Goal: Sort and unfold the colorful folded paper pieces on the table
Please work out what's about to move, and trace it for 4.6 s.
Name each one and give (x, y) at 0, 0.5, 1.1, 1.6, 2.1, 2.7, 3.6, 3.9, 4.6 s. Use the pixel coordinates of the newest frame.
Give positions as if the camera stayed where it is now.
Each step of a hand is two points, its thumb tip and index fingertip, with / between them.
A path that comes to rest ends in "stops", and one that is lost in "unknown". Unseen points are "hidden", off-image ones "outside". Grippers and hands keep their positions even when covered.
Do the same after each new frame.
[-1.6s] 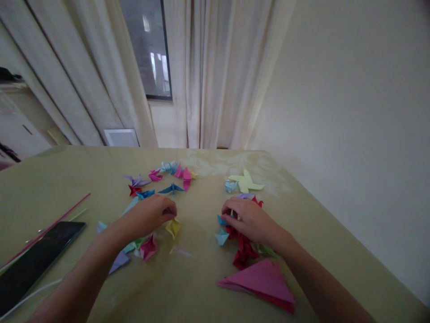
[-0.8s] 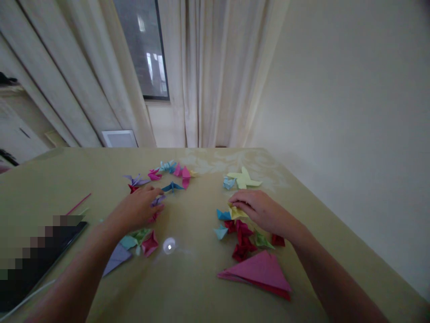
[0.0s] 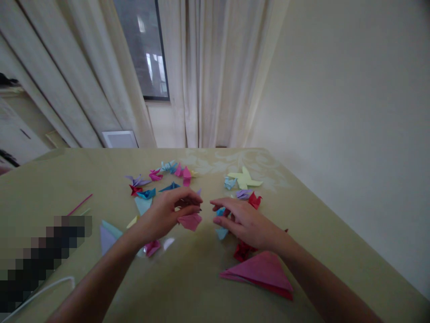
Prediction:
pink origami crane: (190, 221) (207, 271) (212, 281) (216, 230) (206, 228) (229, 191) stops
lavender origami crane: (198, 195) (228, 187) (255, 181) (258, 190) stops
blue origami crane: (171, 187) (171, 187) (171, 187) (171, 187) (171, 187) (178, 192) (241, 187) stops
blue origami flower: (148, 193) (148, 193) (148, 193) (148, 193) (148, 193) (148, 193) (152, 192) (175, 196) (229, 204)
left hand: (199, 208)/(200, 205) (213, 212)/(218, 212) (209, 262)/(212, 257) (211, 219)/(212, 222) (208, 204)/(208, 205) (178, 197)/(180, 198) (151, 207)/(156, 203) (176, 203)/(176, 200) (172, 207)/(176, 204)
right hand: (214, 218)/(209, 206) (207, 224)/(205, 218) (260, 183)/(257, 184) (221, 223)/(217, 217) (208, 221)/(209, 220) (230, 192)/(225, 190) (247, 183)/(243, 178) (232, 194)/(229, 192) (232, 204)/(232, 208)

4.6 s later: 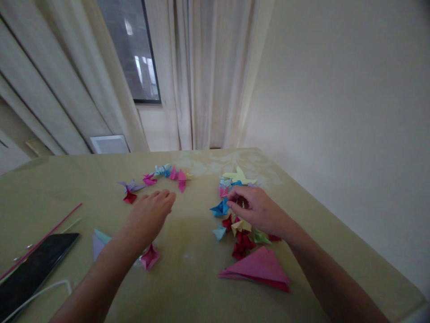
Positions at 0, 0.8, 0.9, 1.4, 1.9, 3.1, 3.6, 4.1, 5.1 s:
yellow origami flower: (241, 226) (241, 226) (241, 226) (241, 226) (241, 226) (241, 226) (241, 226) (245, 231) (252, 236)
blue origami flower: (225, 205) (229, 215) (230, 216) (232, 221) (232, 221) (232, 221) (232, 221) (238, 222) (241, 228)
light blue paper airplane: hidden (207, 224) (215, 221) (257, 243) (260, 263) (244, 266) (254, 269) stops
pink origami flower: (150, 257) (150, 257) (150, 257) (147, 262) (166, 301) (185, 256) hidden hidden hidden
left hand: (168, 211)/(172, 208) (206, 220)/(206, 215) (192, 224)/(195, 215) (152, 252)/(155, 239) (178, 255)/(177, 236) (164, 223)/(158, 210) (204, 216)/(202, 203) (234, 236)/(235, 217) (237, 243)/(238, 216)
right hand: (228, 204)/(229, 208) (214, 214)/(218, 216) (220, 211)/(228, 217) (267, 236)/(271, 243) (296, 264)/(289, 253) (254, 282)/(247, 271) (266, 246)/(260, 226) (245, 217)/(238, 205) (257, 218)/(246, 222)

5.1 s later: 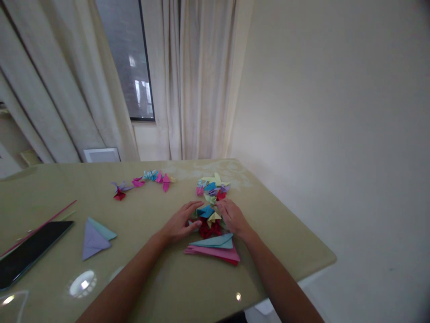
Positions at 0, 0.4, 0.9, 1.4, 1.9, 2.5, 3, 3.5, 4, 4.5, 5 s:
blue origami flower: (206, 213) (205, 215) (208, 216) (209, 217) (206, 220) (206, 220) (205, 217) (207, 217) (211, 221) stops
left hand: (201, 222)/(205, 204) (204, 234)/(206, 209) (204, 242)/(209, 213) (205, 234)/(207, 213) (207, 244)/(208, 213) (209, 244)/(210, 211) (208, 234)/(207, 211) (208, 240)/(209, 214) (209, 242)/(211, 216) (198, 221)/(204, 210) (197, 215)/(198, 206)
right hand: (217, 204)/(212, 209) (221, 206)/(219, 200) (208, 236)/(208, 211) (212, 229)/(210, 208) (210, 239)/(207, 207) (209, 241)/(207, 206) (209, 239)/(206, 207) (211, 234)/(209, 207) (211, 238)/(208, 209) (214, 224)/(212, 206) (214, 223)/(212, 207)

